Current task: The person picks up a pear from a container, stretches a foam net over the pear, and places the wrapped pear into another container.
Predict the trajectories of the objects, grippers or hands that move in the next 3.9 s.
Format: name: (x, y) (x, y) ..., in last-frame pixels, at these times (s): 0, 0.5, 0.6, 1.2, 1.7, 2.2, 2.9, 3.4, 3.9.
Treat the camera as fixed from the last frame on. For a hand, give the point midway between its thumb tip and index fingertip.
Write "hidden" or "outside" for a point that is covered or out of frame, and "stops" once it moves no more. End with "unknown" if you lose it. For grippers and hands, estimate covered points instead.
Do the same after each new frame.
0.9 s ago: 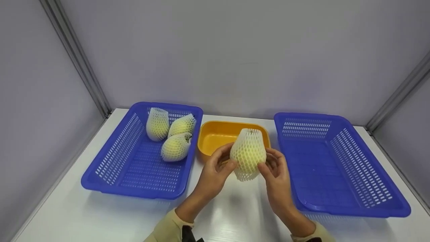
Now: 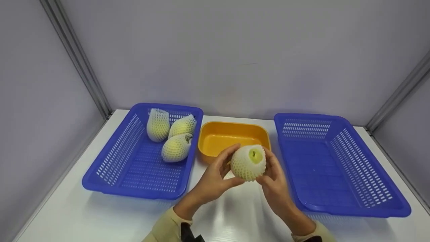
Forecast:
pear in white foam net: (248, 163) (250, 168) (250, 167) (243, 164) (235, 162) (196, 150) (147, 131) (150, 138) (154, 143)
left hand: (243, 161) (247, 165) (247, 164) (245, 163) (236, 163) (196, 149) (149, 132) (150, 139) (154, 143)
right hand: (257, 160) (258, 163) (258, 162) (254, 162) (253, 158) (213, 181) (184, 193) stops

